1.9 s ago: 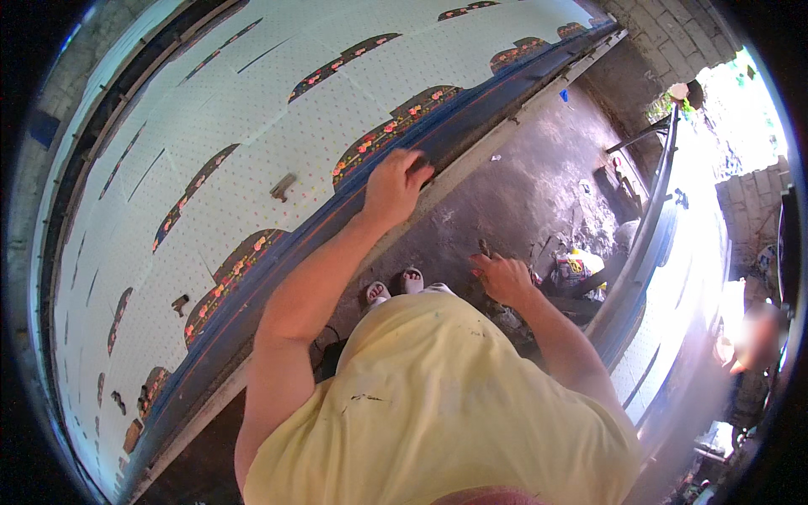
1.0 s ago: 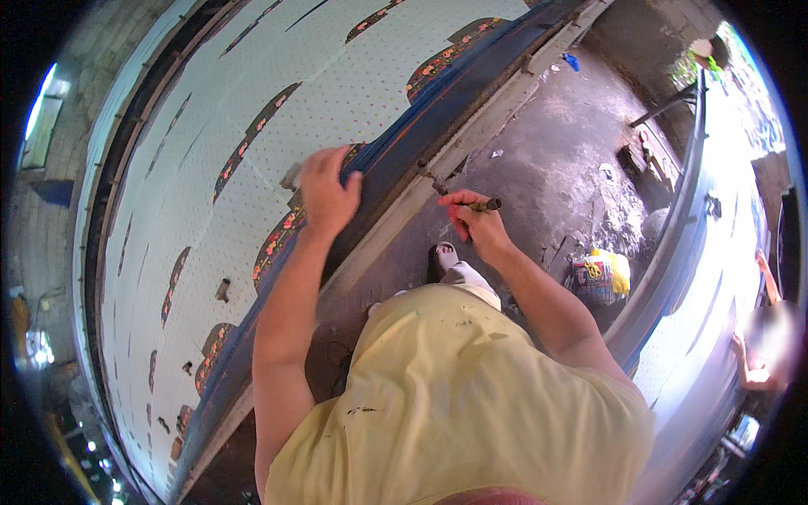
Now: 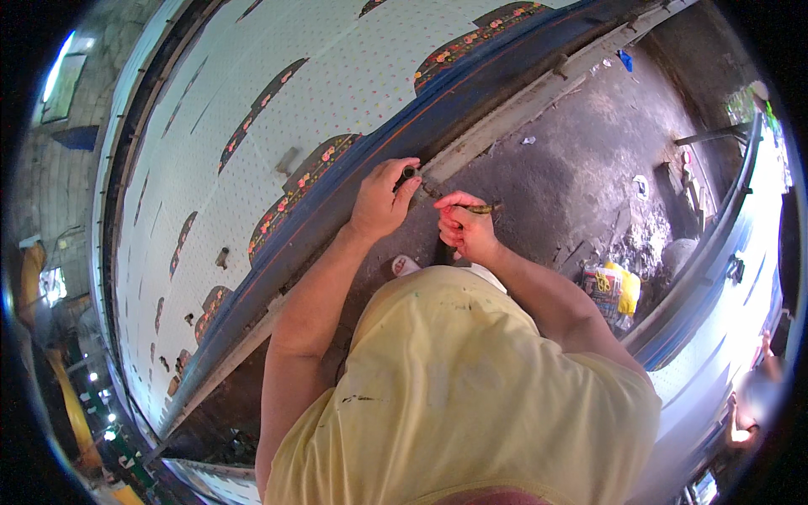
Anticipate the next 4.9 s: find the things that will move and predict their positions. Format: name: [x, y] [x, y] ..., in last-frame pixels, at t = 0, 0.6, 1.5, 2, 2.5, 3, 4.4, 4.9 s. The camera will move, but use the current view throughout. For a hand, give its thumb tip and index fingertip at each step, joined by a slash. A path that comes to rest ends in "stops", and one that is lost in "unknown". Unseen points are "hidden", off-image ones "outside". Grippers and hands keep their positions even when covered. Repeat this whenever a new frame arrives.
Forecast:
T-shaped metal socket wrench: [457, 207] [454, 193] [493, 250] [522, 222] [583, 128] [579, 108] [565, 112] [573, 126]
small metal clamp: [288, 160] [288, 160] [294, 160] [311, 151] [331, 157] stops
small metal clamp: hidden hidden hidden hidden [549, 72] [530, 75] [542, 71] [536, 65]
left hand: [417, 180]/[415, 161] [426, 176]/[421, 160] [306, 160]/[296, 150] [334, 147]/[322, 134] [494, 51]/[492, 37] [528, 80]/[535, 58] [553, 80]/[551, 66] [549, 69]/[548, 57]
right hand: [444, 211]/[438, 206] [462, 212]/[455, 201] [478, 266]/[477, 251] [512, 219]/[509, 201] [570, 129]/[561, 123] [570, 112]/[563, 105] [574, 129]/[568, 117] [579, 141]/[571, 131]

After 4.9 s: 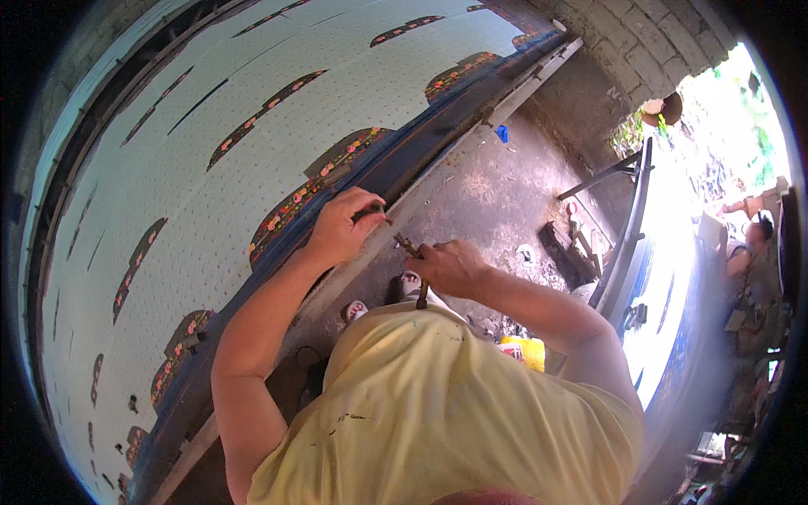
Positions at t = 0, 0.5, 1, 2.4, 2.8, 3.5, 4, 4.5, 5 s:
T-shaped metal socket wrench: [419, 258] [500, 163] [499, 156] [490, 177] [517, 171] [534, 81] [520, 32] [508, 29] [503, 34]
small metal clamp: [370, 210] [416, 144] [455, 137] [464, 130] [470, 126] [451, 105] [460, 94] [467, 80] [470, 79]
left hand: [381, 214]/[380, 201] [434, 144]/[433, 141] [465, 148]/[464, 121] [476, 133]/[473, 120] [483, 129]/[479, 120] [463, 107]/[455, 97] [466, 95]/[463, 88] [475, 85]/[472, 74] [473, 87]/[476, 74]
right hand: [427, 272]/[418, 262] [488, 162]/[479, 157] [497, 150]/[490, 145] [500, 181]/[493, 177] [514, 181]/[513, 175] [522, 81]/[514, 71] [506, 30]/[501, 24] [499, 32]/[493, 27] [498, 36]/[486, 35]

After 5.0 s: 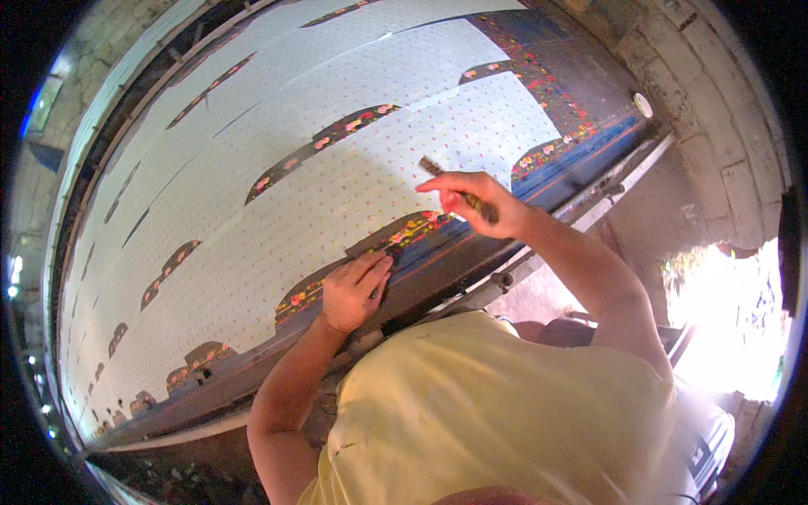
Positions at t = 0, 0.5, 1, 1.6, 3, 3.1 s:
T-shaped metal socket wrench: [460, 191] [549, 262] [552, 292] [540, 304] [534, 330] [542, 321]
small metal clamp: [386, 259] [376, 297] [490, 290] [499, 290] stops
left hand: [386, 275]/[390, 259] [392, 283]/[397, 269] [489, 304]/[503, 268] [496, 293]/[509, 273] [496, 299]/[505, 283] [495, 297]/[506, 280]
right hand: [441, 200]/[421, 191] [548, 291]/[537, 302] [552, 316]/[543, 321] [537, 307]/[531, 304] [517, 329]/[519, 309] [526, 319]/[526, 307]

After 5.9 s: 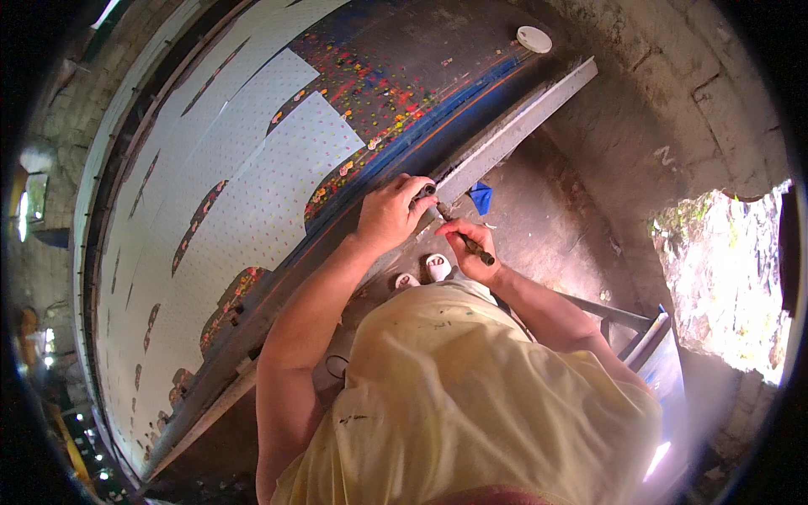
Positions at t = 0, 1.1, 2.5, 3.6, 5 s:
T-shaped metal socket wrench: [463, 235] [482, 224] [521, 108] [444, 132] [471, 87]
small metal clamp: [423, 193] [424, 148] [423, 54] [416, 54] [416, 54]
left hand: [434, 200]/[428, 183] [421, 149]/[401, 145] [431, 51]/[419, 61] [351, 217]/[334, 179] [369, 197]/[326, 188]
right hand: [448, 232]/[438, 228] [474, 231]/[460, 221] [508, 118]/[490, 101] [448, 130]/[420, 110] [485, 88]/[467, 74]

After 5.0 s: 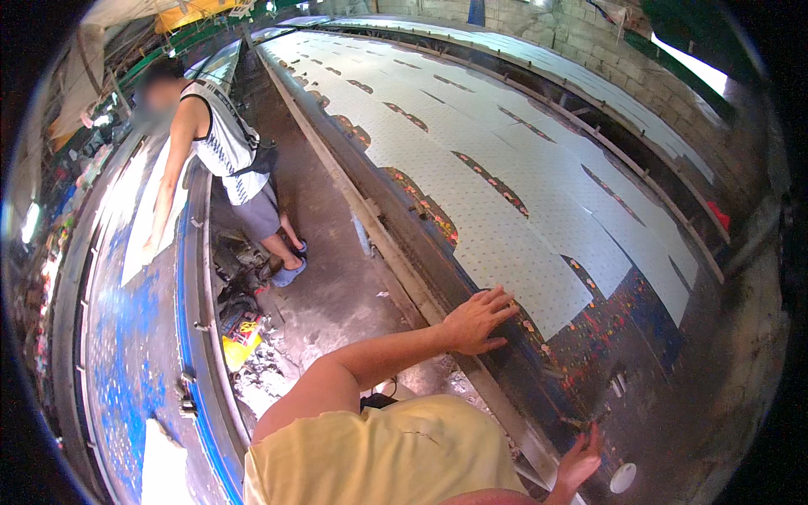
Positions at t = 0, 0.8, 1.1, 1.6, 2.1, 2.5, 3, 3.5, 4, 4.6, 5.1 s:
T-shaped metal socket wrench: [585, 427] [535, 354] [452, 303] [435, 239] [399, 189] [389, 192] [387, 185] [392, 201] [413, 229] [411, 224] [407, 223]
left hand: [505, 342]/[516, 308] [437, 304]/[444, 282] [392, 302]/[400, 277] [347, 300]/[356, 275] [333, 259]/[338, 243] [335, 232]/[343, 219] [350, 204]/[360, 188] [349, 210]/[367, 189] [363, 222]/[381, 191] [375, 229]/[395, 200] [377, 232]/[397, 197]
right hand: [582, 438]/[596, 423] [523, 354]/[539, 334] [450, 308]/[454, 285] [420, 250]/[432, 230] [389, 188]/[392, 185] [384, 195]/[384, 189] [386, 192]/[386, 176] [389, 205]/[392, 196] [405, 232]/[413, 228] [405, 226]/[413, 222] [402, 225]/[410, 218]

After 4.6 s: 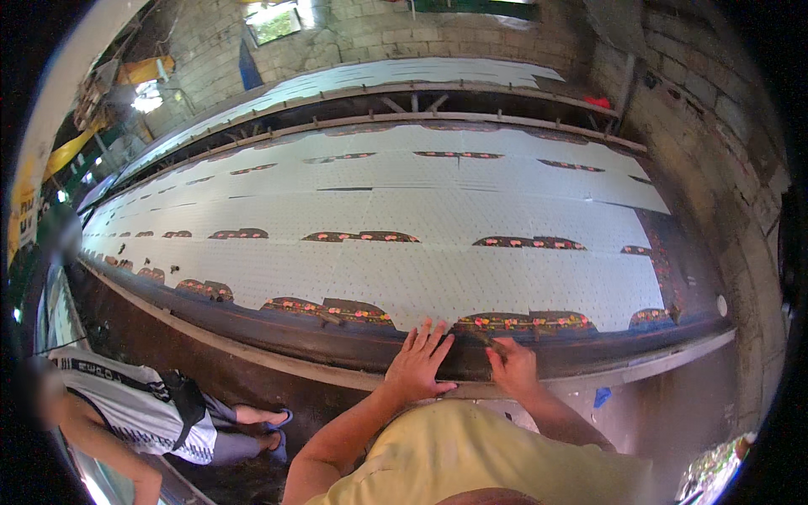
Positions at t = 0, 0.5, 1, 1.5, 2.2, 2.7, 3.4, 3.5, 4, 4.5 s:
T-shaped metal socket wrench: [492, 345] [491, 347] [489, 347] [495, 348] [486, 337] [412, 333] [321, 300] [307, 294] [226, 303] [203, 298]
left hand: [453, 384]/[450, 336] [459, 385]/[444, 331] [458, 384]/[445, 332] [458, 384]/[443, 331] [413, 379]/[391, 340] [331, 396]/[311, 367] [290, 411]/[274, 386] [278, 402]/[263, 379] [223, 380]/[215, 363] [205, 355]/[202, 341]
right hand: [487, 352]/[493, 341] [488, 354]/[489, 339] [495, 357]/[495, 344] [501, 356]/[500, 344] [492, 347]/[496, 341] [413, 343]/[414, 339] [323, 313]/[325, 308] [306, 307]/[308, 305] [230, 309]/[233, 304] [203, 302]/[206, 297]

